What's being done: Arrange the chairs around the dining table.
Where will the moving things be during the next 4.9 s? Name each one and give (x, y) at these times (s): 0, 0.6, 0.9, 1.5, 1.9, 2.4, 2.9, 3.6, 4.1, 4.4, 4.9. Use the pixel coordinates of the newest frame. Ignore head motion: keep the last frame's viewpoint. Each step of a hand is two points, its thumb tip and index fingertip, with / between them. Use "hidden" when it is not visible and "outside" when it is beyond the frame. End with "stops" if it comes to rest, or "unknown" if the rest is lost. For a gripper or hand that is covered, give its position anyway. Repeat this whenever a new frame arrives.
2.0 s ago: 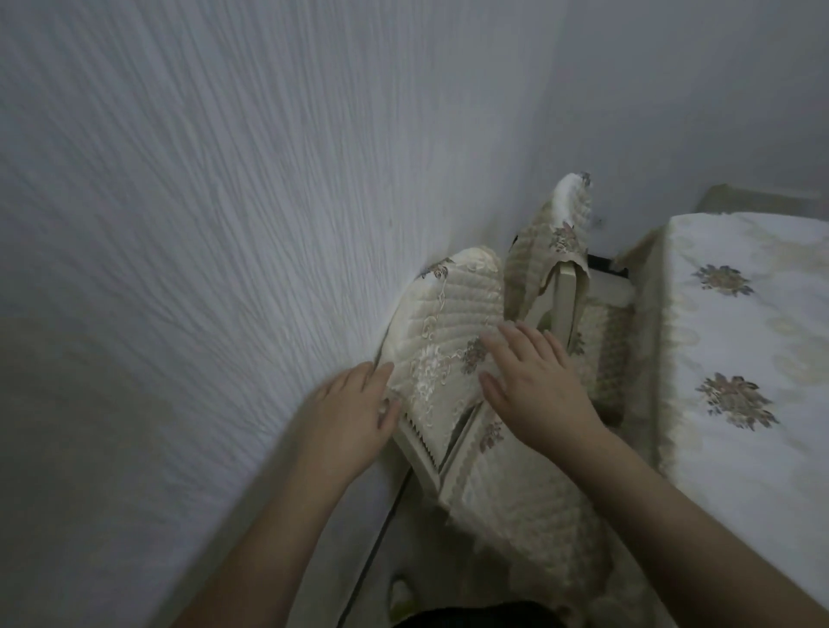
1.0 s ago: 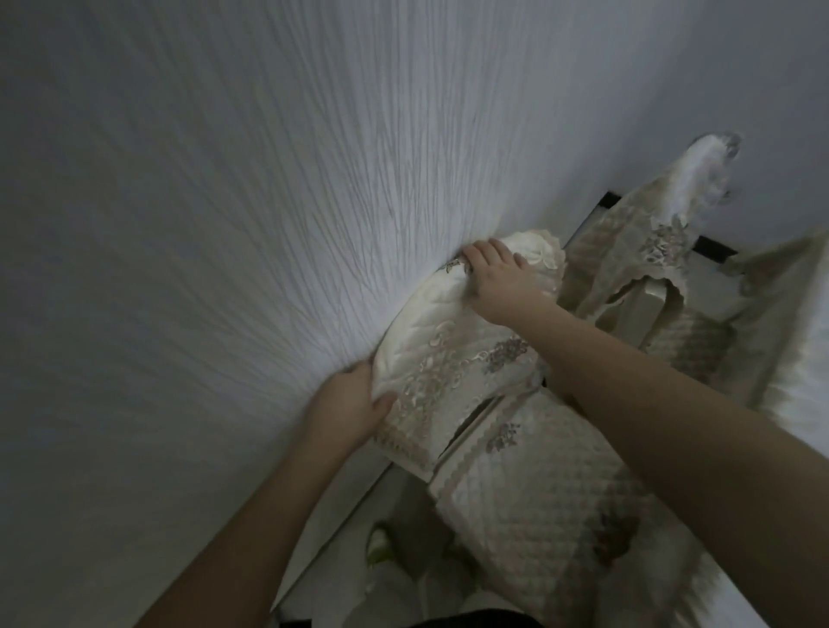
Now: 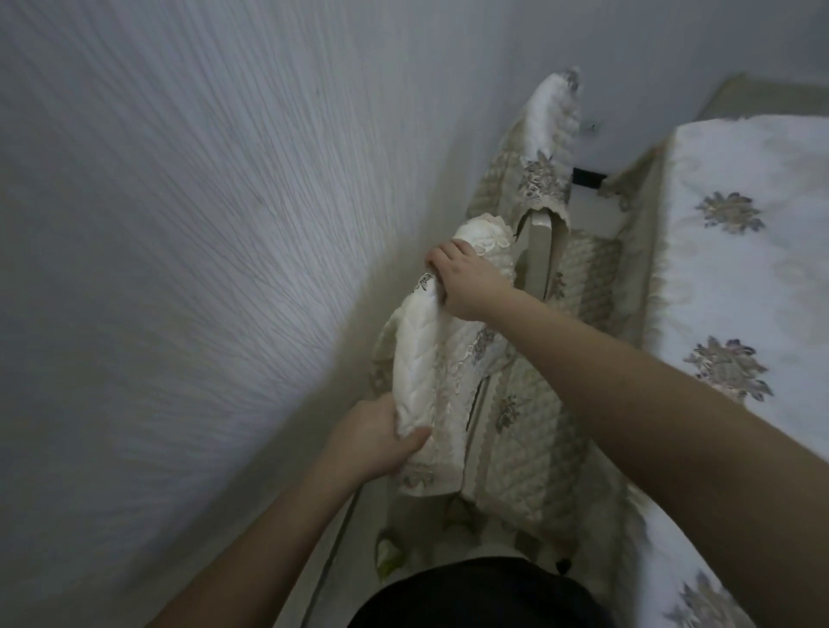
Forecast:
chair with cream quilted cover: (464, 356) (474, 344) (476, 345) (480, 353) (484, 358) (488, 366) (489, 374) (510, 346) (510, 338) (510, 337) (521, 333)
left hand: (433, 423)/(410, 401) (445, 404)/(419, 380) (448, 413)/(423, 390) (464, 425)/(435, 397) (472, 432)/(439, 402) (473, 445)/(440, 414) (445, 384)/(418, 406) (503, 283)/(483, 271) (508, 278)/(506, 265) (505, 283)/(505, 269) (514, 282)/(518, 272)
right hand: (450, 286)/(435, 271) (470, 268)/(457, 252) (472, 276)/(458, 259) (484, 287)/(465, 265) (492, 290)/(471, 268) (483, 301)/(466, 278) (484, 303)/(462, 265) (446, 364)/(471, 353) (430, 400)/(487, 352) (431, 411)/(484, 360) (440, 411)/(491, 359)

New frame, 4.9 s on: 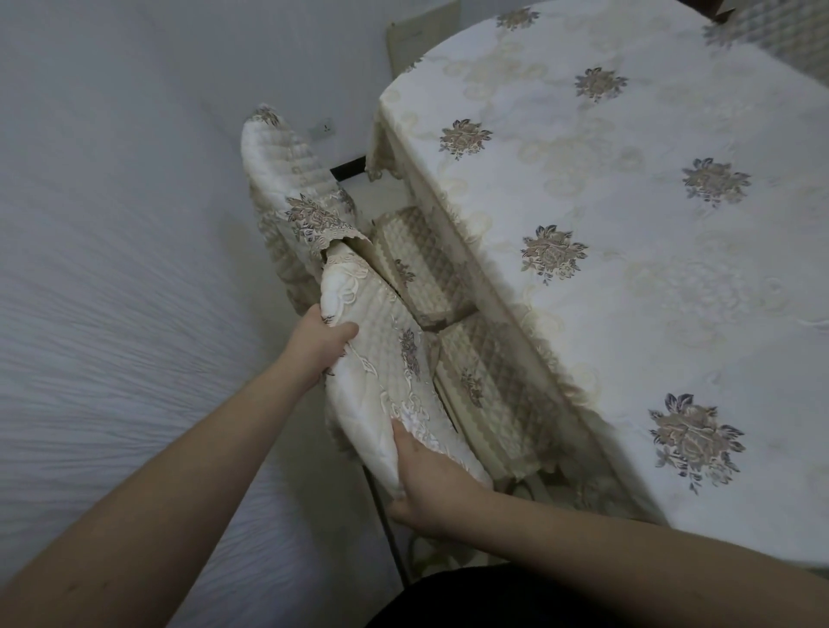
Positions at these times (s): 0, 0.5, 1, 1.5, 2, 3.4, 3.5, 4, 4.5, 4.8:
chair with cream quilted cover: (396, 368) (404, 368) (400, 369) (401, 360) (403, 359) (411, 374) (412, 375) (510, 444) stops
left hand: (356, 329)/(353, 315) (365, 324)/(354, 316) (303, 242)/(313, 270) (329, 210)/(326, 240) (319, 219)/(315, 235) (370, 350)/(332, 313) (375, 373)/(335, 329) (512, 414)/(484, 382) outside outside
right hand: (391, 499)/(393, 409) (400, 497)/(402, 408) (354, 456)/(390, 384) (355, 452)/(385, 376) (354, 448)/(384, 376) (354, 456)/(380, 378) (364, 469)/(391, 386) (649, 515)/(637, 457) outside outside

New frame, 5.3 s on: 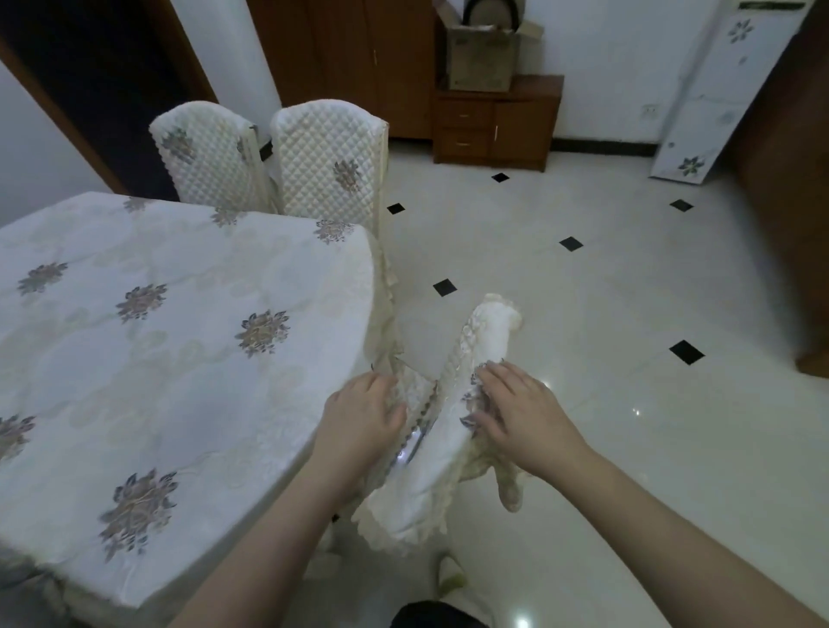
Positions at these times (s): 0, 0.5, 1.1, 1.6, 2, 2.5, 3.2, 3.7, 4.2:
chair with cream quilted cover: (440, 434) (440, 434) (446, 453) (420, 438) (431, 443) (449, 452) (436, 452) (433, 453) (419, 462)
left hand: (398, 399)/(391, 376) (398, 372)/(388, 356) (475, 482)/(415, 462) (429, 486)/(407, 484) (455, 481)/(434, 481) (492, 475)/(472, 477) (491, 488)/(468, 481) (489, 482)/(468, 475) (499, 478)/(465, 473)
right hand: (473, 404)/(477, 366) (466, 350)/(454, 328) (509, 383)/(460, 357) (494, 361)/(479, 348) (511, 352)/(493, 338) (531, 346)/(512, 349) (523, 347)/(502, 350) (523, 341)/(503, 345) (521, 346)/(494, 342)

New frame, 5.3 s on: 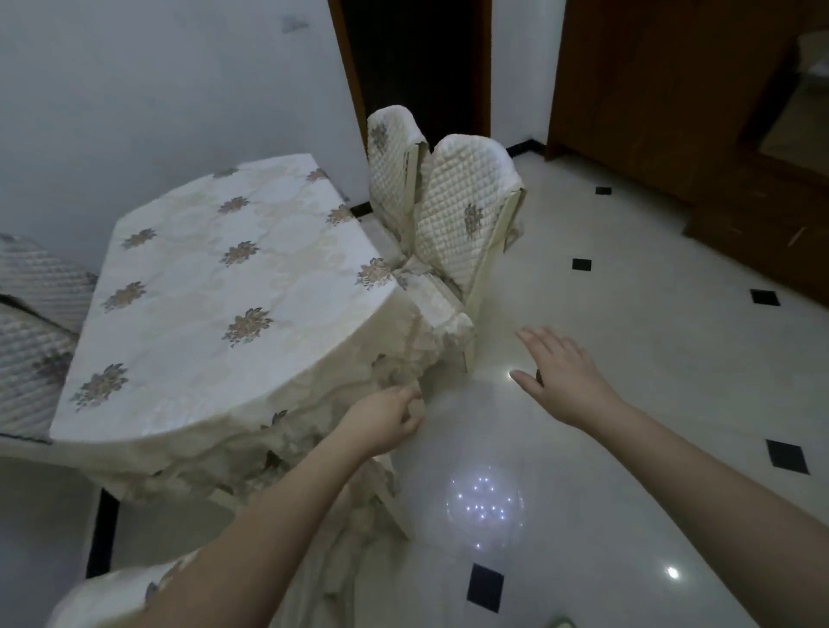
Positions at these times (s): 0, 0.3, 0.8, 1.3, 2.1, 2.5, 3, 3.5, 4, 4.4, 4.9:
chair with cream quilted cover: (462, 223) (462, 223) (462, 223) (462, 223) (462, 223) (469, 215) (470, 233) (452, 241) stops
left hand: (423, 413)/(418, 394) (474, 340)/(467, 313) (483, 253)/(473, 236) (511, 183)/(499, 175) (492, 153)/(476, 156) (495, 155)/(476, 163) (499, 175)/(489, 185) (482, 186)/(468, 192) (476, 195)/(467, 198) stops
right hand: (513, 368)/(520, 325) (554, 311)/(555, 275) (537, 238)/(531, 220) (556, 178)/(548, 162) (514, 136)/(495, 126) (485, 151)/(464, 145) (478, 155)/(461, 157) (462, 158)/(444, 161) (458, 162)/(438, 161) (458, 165)/(439, 164) (449, 163)/(434, 163)

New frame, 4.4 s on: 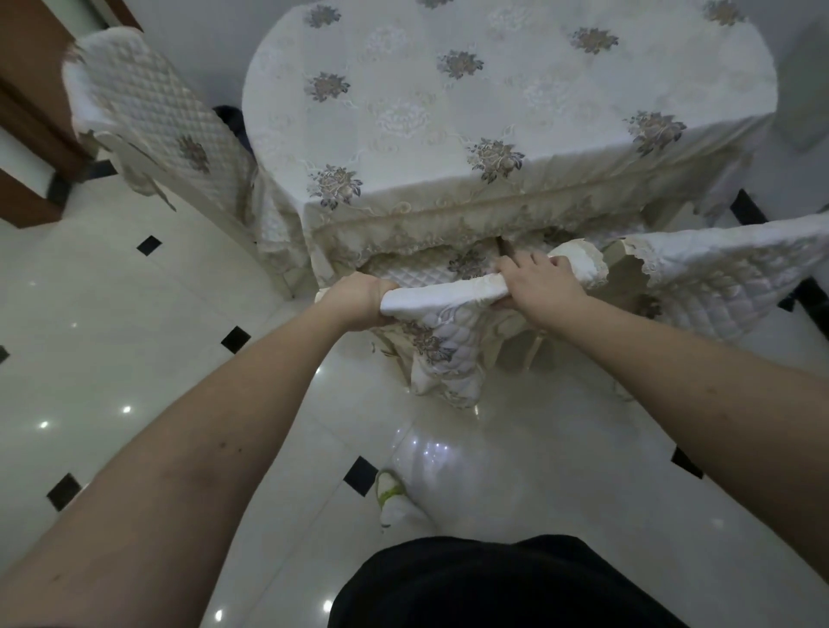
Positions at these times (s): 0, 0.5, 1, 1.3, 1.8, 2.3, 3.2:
chair with cream quilted cover: (447, 326) (450, 328) (446, 336) (447, 332) (450, 337) (447, 344) (443, 331)
left hand: (395, 317)/(395, 303) (396, 319)/(398, 302) (388, 321)/(394, 305) (389, 319)/(396, 302) (388, 322)/(398, 303) (386, 327)/(402, 278) (410, 336)/(395, 275)
right hand: (487, 301)/(506, 267) (523, 298)/(528, 267) (527, 294)/(524, 270) (521, 289)/(522, 281) (517, 291)/(518, 284) (489, 309)/(482, 256) (488, 330)/(492, 275)

